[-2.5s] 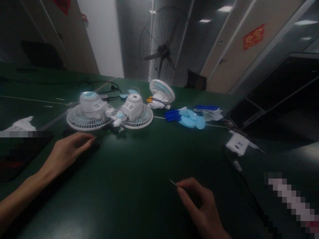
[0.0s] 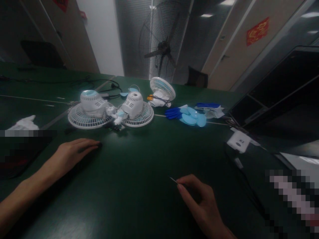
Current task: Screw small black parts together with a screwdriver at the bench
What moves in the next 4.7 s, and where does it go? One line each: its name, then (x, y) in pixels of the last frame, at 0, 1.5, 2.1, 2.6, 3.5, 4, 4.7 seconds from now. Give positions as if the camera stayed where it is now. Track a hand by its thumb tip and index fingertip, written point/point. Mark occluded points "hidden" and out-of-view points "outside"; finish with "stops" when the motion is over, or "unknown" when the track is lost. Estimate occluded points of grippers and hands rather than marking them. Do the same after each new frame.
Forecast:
small dark-handled screwdriver: (179, 184) (179, 192) (174, 193) (177, 191) stops
small black part with green insert: (99, 145) (155, 183) (156, 186) (130, 156) (102, 138) stops
left hand: (94, 152)/(99, 144) (153, 189)/(159, 185) (156, 193)/(160, 187) (123, 160)/(131, 156) (95, 137)/(93, 132) (96, 137)/(94, 133) (104, 140)/(101, 136)
right hand: (180, 185)/(177, 188) (176, 194)/(173, 196) (172, 196)/(168, 195) (176, 194)/(172, 193) stops

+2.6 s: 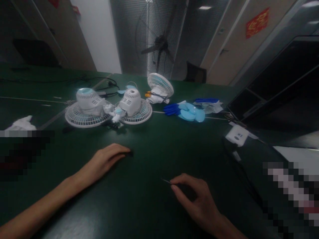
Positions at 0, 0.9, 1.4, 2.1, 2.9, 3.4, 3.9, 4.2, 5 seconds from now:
small dark-handled screwdriver: (176, 185) (175, 185) (176, 184) (176, 184) (173, 190) (173, 191) (176, 183) stops
small black part with green insert: (129, 153) (100, 136) (100, 136) (101, 136) (150, 180) (151, 182) (149, 180) (120, 146) (99, 136)
left hand: (122, 157)/(130, 152) (93, 136)/(91, 130) (93, 135)/(91, 131) (102, 138)/(99, 134) (154, 187)/(157, 183) (154, 187)/(157, 183) (152, 186)/(155, 182) (117, 152)/(122, 146) (101, 135)/(100, 137)
right hand: (174, 187)/(171, 187) (174, 188)/(171, 187) (174, 188)/(171, 187) (174, 188)/(170, 187) (171, 191)/(167, 192) (170, 192)/(167, 194) (172, 185)/(169, 186) stops

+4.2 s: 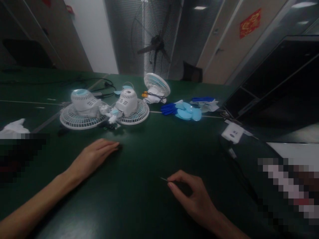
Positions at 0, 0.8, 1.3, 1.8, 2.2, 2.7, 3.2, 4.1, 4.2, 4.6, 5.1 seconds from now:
small dark-handled screwdriver: (174, 183) (173, 183) (174, 190) (169, 186) (174, 183) (173, 183) (172, 186) (170, 186) (172, 185) stops
small black part with green insert: (118, 147) (95, 138) (149, 181) (151, 184) (128, 161) (81, 137) (143, 176) (148, 182) (149, 183) (143, 170) (90, 133)
left hand: (114, 153)/(120, 147) (98, 137)/(97, 139) (151, 186)/(155, 184) (152, 189)/(154, 187) (126, 165)/(130, 160) (83, 140)/(82, 135) (141, 177)/(144, 175) (150, 188)/(152, 185) (151, 188)/(152, 184) (141, 171)/(146, 169) (90, 135)/(89, 131)
right hand: (171, 184)/(168, 185) (170, 184)/(167, 185) (171, 193)/(167, 192) (167, 189)/(163, 187) (172, 187)/(168, 185) (171, 186)/(167, 184) (169, 189)/(166, 188) (167, 190)/(164, 188) (168, 189)/(165, 187) stops

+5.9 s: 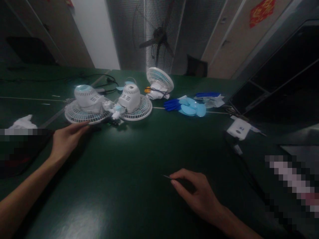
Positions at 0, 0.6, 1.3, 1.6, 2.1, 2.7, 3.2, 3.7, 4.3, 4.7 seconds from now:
small dark-handled screwdriver: (176, 179) (176, 179) (176, 179) (173, 182) (172, 187) (177, 179) stops
small black part with green insert: (90, 127) (96, 129) (100, 130) (146, 169) (152, 180) (149, 181) (104, 132) stops
left hand: (88, 129)/(86, 123) (99, 130)/(96, 126) (102, 131)/(99, 127) (147, 173)/(150, 168) (153, 186)/(158, 178) (146, 183)/(154, 182) (104, 135)/(103, 130) (89, 136)/(89, 133) (98, 130)/(97, 125) (102, 131)/(101, 126)
right hand: (175, 183)/(171, 181) (175, 183)/(170, 181) (174, 182)/(170, 180) (172, 187)/(168, 184) (170, 189)/(166, 188) (174, 183)/(171, 181) stops

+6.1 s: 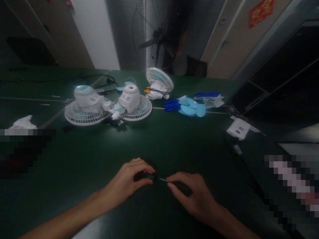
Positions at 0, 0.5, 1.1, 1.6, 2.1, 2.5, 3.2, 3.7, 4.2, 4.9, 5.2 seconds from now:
small dark-handled screwdriver: (173, 183) (171, 186) (174, 183) (174, 183) (174, 183) (174, 183) (173, 180) (172, 186) (168, 182) (180, 177) (179, 177)
small black part with green insert: (149, 176) (150, 180) (152, 182) (102, 132) (91, 129) (91, 129) (117, 140) (149, 176) (146, 174) (135, 154) (105, 129)
left hand: (153, 184)/(156, 176) (155, 187)/(155, 181) (152, 186)/(159, 182) (105, 135)/(104, 129) (92, 129)/(90, 126) (91, 130)/(89, 128) (119, 144)/(120, 140) (149, 182)/(158, 168) (147, 179)/(157, 167) (133, 157)/(137, 157) (106, 134)/(108, 132)
right hand: (171, 186)/(167, 186) (167, 189)/(163, 188) (172, 187)/(168, 185) (173, 187)/(168, 185) (173, 187)/(168, 185) (173, 187)/(168, 185) (171, 183)/(167, 181) (171, 188)/(167, 186) (165, 188)/(162, 182) (172, 178)/(171, 179) (172, 179)/(171, 180)

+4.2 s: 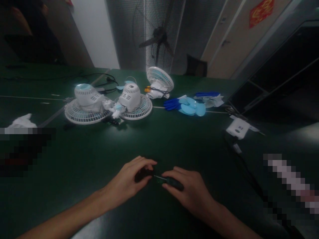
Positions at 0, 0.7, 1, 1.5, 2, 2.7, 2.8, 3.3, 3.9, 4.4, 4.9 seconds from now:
small dark-handled screwdriver: (168, 181) (181, 175) (180, 175) (180, 176) (180, 176) (180, 176) (180, 176) (175, 174) (174, 180) (173, 182) (174, 179)
small black part with green insert: (147, 173) (136, 153) (106, 127) (95, 129) (98, 131) (99, 131) (100, 131) (108, 134) (150, 177) stops
left hand: (148, 178)/(158, 166) (134, 156)/(138, 155) (106, 133)/(108, 130) (94, 129)/(91, 125) (97, 134)/(97, 130) (100, 133)/(99, 131) (101, 131)/(98, 129) (112, 132)/(109, 133) (151, 184)/(157, 177) (153, 183)/(156, 179) (153, 184)/(155, 180)
right hand: (166, 186)/(163, 180) (173, 176)/(172, 177) (173, 177)/(172, 178) (173, 177)/(172, 178) (173, 177)/(172, 179) (173, 177)/(173, 179) (172, 177)/(172, 179) (171, 179)/(169, 174) (173, 183)/(169, 179) (171, 185)/(167, 182) (170, 182)/(167, 178)

